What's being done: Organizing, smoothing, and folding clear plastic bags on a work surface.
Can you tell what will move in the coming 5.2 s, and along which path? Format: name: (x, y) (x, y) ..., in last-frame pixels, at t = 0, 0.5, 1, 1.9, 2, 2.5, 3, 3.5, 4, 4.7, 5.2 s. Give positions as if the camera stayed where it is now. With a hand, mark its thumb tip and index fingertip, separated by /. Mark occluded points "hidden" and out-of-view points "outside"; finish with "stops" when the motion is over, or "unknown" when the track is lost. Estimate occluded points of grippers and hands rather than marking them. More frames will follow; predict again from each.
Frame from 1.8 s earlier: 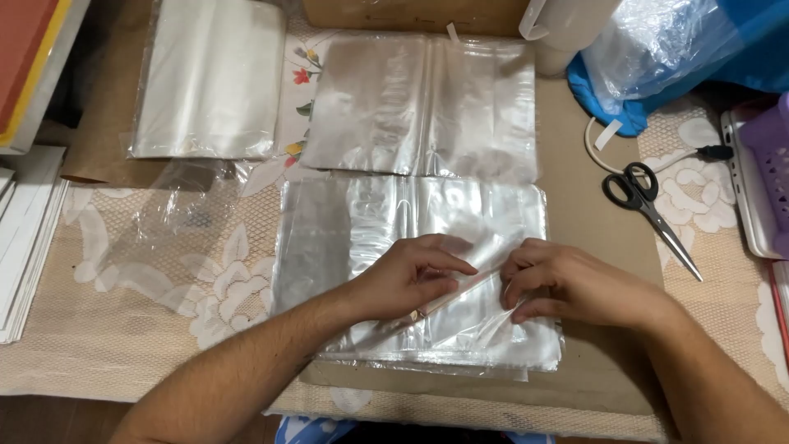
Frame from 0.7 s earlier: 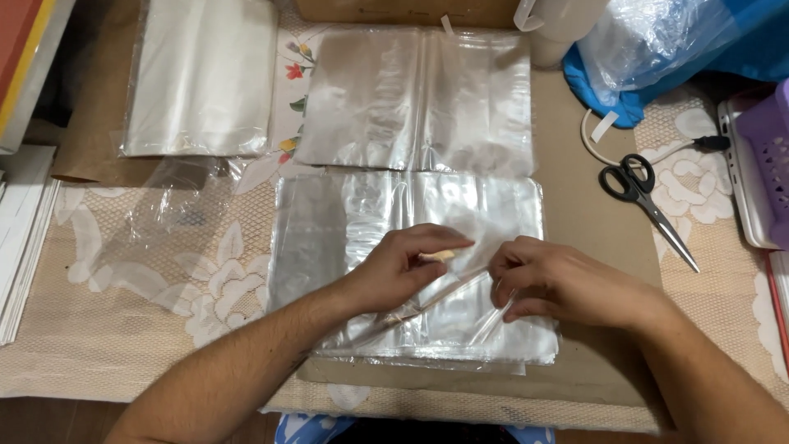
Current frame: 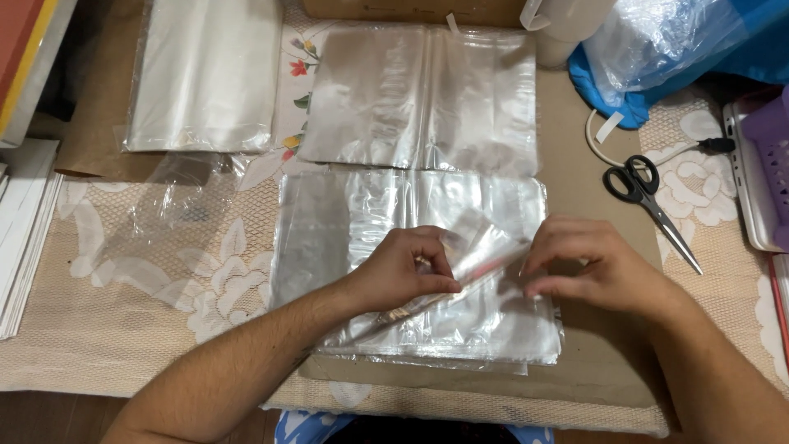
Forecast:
left hand: (459, 290)/(447, 284) (464, 298)/(442, 281) (452, 259)/(469, 217) (452, 272)/(467, 198) (453, 271)/(476, 234) (471, 317)/(472, 286) (463, 293)/(463, 285) (448, 269)/(473, 270) (466, 324)/(466, 290) (462, 301)/(444, 284) (465, 299)/(439, 282)
right hand: (529, 295)/(523, 282) (501, 281)/(503, 231) (505, 262)/(504, 255) (525, 350)/(506, 331) (518, 339)/(509, 326) (504, 271)/(499, 272) (506, 258)/(507, 250) (506, 329)/(500, 317) (500, 276)/(499, 277) (507, 310)/(507, 248) (512, 271)/(509, 264)

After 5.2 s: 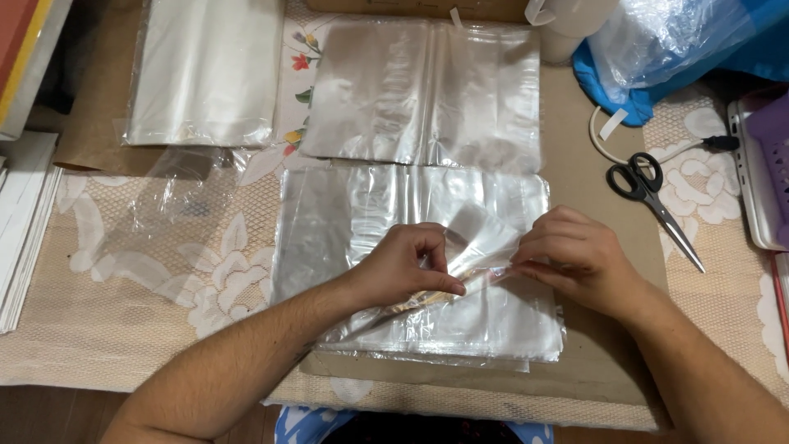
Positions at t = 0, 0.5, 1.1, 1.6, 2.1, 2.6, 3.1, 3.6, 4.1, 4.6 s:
left hand: (467, 295)/(441, 278) (445, 252)/(457, 199) (459, 287)/(456, 277) (460, 278)/(473, 256) (460, 278)/(459, 275) (465, 273)/(471, 263) (452, 271)/(466, 260) (475, 307)/(523, 265) (458, 240)/(434, 174) (446, 231)/(429, 161)
right hand: (514, 268)/(511, 261) (516, 277)/(510, 272) (510, 250)/(517, 238) (506, 330)/(506, 324) (514, 282)/(518, 266) (508, 310)/(500, 306) (539, 229)/(549, 269) (558, 210)/(501, 234) (515, 237)/(509, 242) (494, 235)/(493, 227)

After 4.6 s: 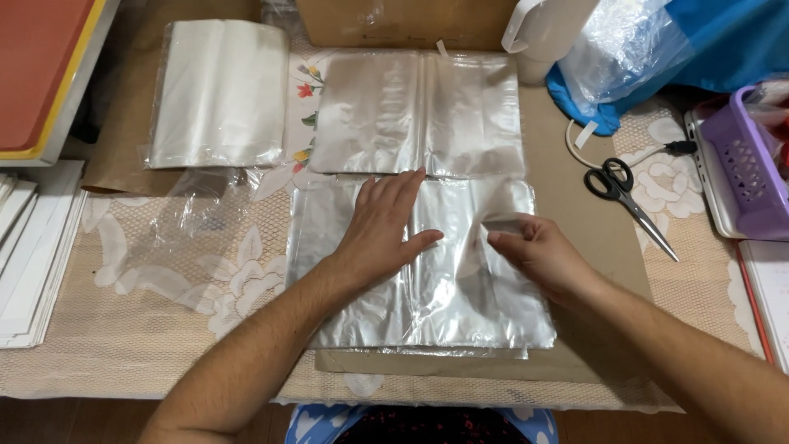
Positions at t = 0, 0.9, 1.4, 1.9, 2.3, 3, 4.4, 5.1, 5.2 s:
bunch of clear plastic bags: (415, 261) (419, 242) (420, 243) (420, 241) (422, 243) (430, 201) (443, 193) (416, 122) (417, 117)
left hand: (440, 234)/(422, 172) (364, 188)/(356, 185) (318, 182)/(316, 185) (329, 224)/(325, 209) (337, 236)/(330, 210) (330, 214)/(312, 171) (344, 239)/(340, 198) (325, 120)/(335, 103) (324, 120)/(333, 104)
right hand: (483, 236)/(482, 229) (508, 195)/(503, 183) (505, 208)/(508, 199) (508, 219)/(513, 199) (496, 230)/(502, 208) (521, 205)/(533, 190) (500, 231)/(501, 227) (490, 133)/(490, 132) (492, 129)/(497, 131)

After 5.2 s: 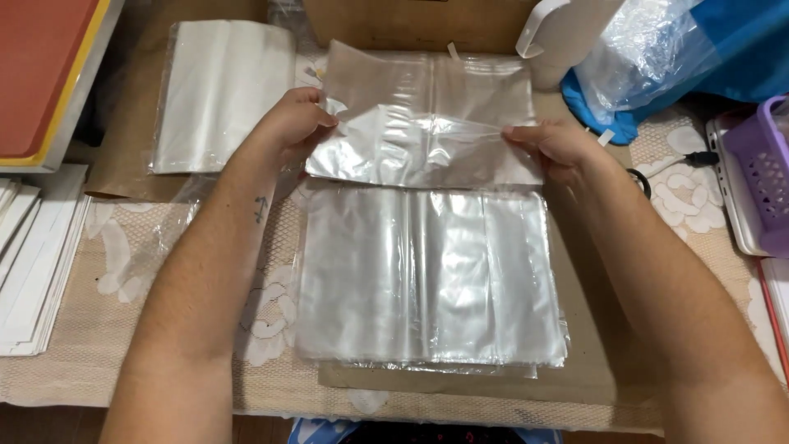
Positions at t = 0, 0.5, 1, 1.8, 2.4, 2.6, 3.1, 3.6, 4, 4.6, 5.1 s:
left hand: (332, 123)/(342, 107) (348, 109)/(329, 83) (424, 188)/(437, 142) (433, 193)/(441, 138) (487, 370)/(486, 297) (478, 375)/(489, 300) (463, 323)/(485, 291) (430, 292)/(460, 288) (483, 333)/(481, 302) (452, 291)/(467, 237) (459, 300)/(478, 291)
right hand: (505, 134)/(511, 136) (523, 117)/(546, 95) (448, 186)/(449, 145) (444, 184)/(444, 144) (533, 336)/(504, 300) (522, 336)/(497, 305) (520, 275)/(506, 262) (537, 326)/(514, 301) (507, 290)/(503, 288) (529, 329)/(512, 308) (520, 324)/(517, 312)

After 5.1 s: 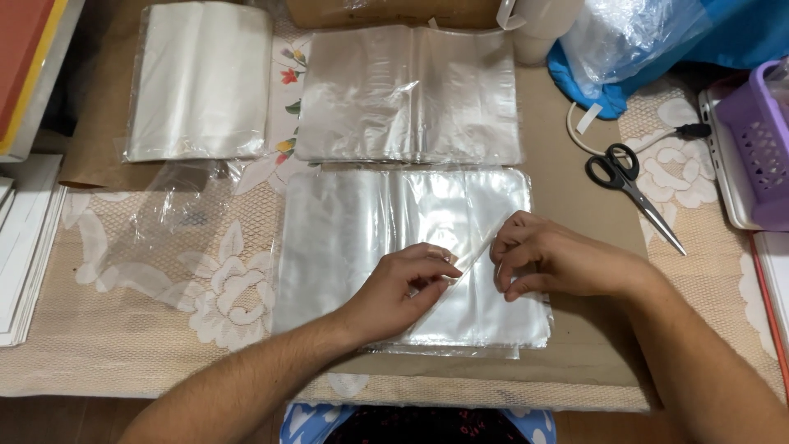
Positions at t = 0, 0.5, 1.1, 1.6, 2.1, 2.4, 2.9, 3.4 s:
left hand: (441, 283)/(461, 274) (462, 312)/(460, 283) (461, 306)/(456, 281) (447, 278)/(443, 276) (447, 278)/(448, 273) (432, 273)/(437, 214) (458, 304)/(460, 262) (451, 287)/(458, 268)
right hand: (503, 306)/(501, 294) (501, 309)/(494, 296) (478, 256)/(476, 254) (508, 279)/(505, 260) (499, 288)/(494, 283) (487, 259)/(479, 255) (480, 242)/(480, 238) (483, 227)/(478, 231)

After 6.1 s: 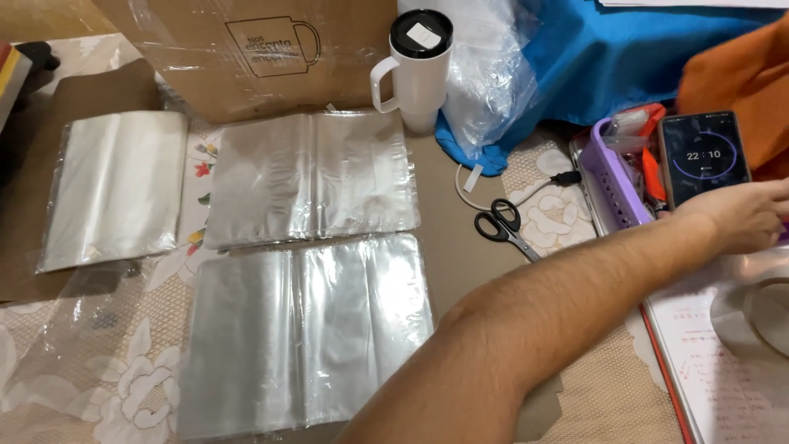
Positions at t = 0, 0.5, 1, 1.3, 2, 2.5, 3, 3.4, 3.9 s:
bunch of clear plastic bags: (308, 333) (308, 333) (308, 333) (308, 333) (308, 333) (308, 333) (288, 345) (302, 336) (300, 335)
orange cloth: (746, 92) (609, 171) (440, 268) (317, 338) (562, 266) (522, 285) (523, 284) (438, 286) (454, 355)
left hand: (690, 218)/(756, 225) (645, 285)/(705, 259) (288, 313)/(296, 286) (301, 345)/(306, 291) (345, 404)/(341, 323) (357, 433)/(362, 374) (297, 340)/(299, 300) (309, 329)/(317, 292) (304, 329)/(318, 296)

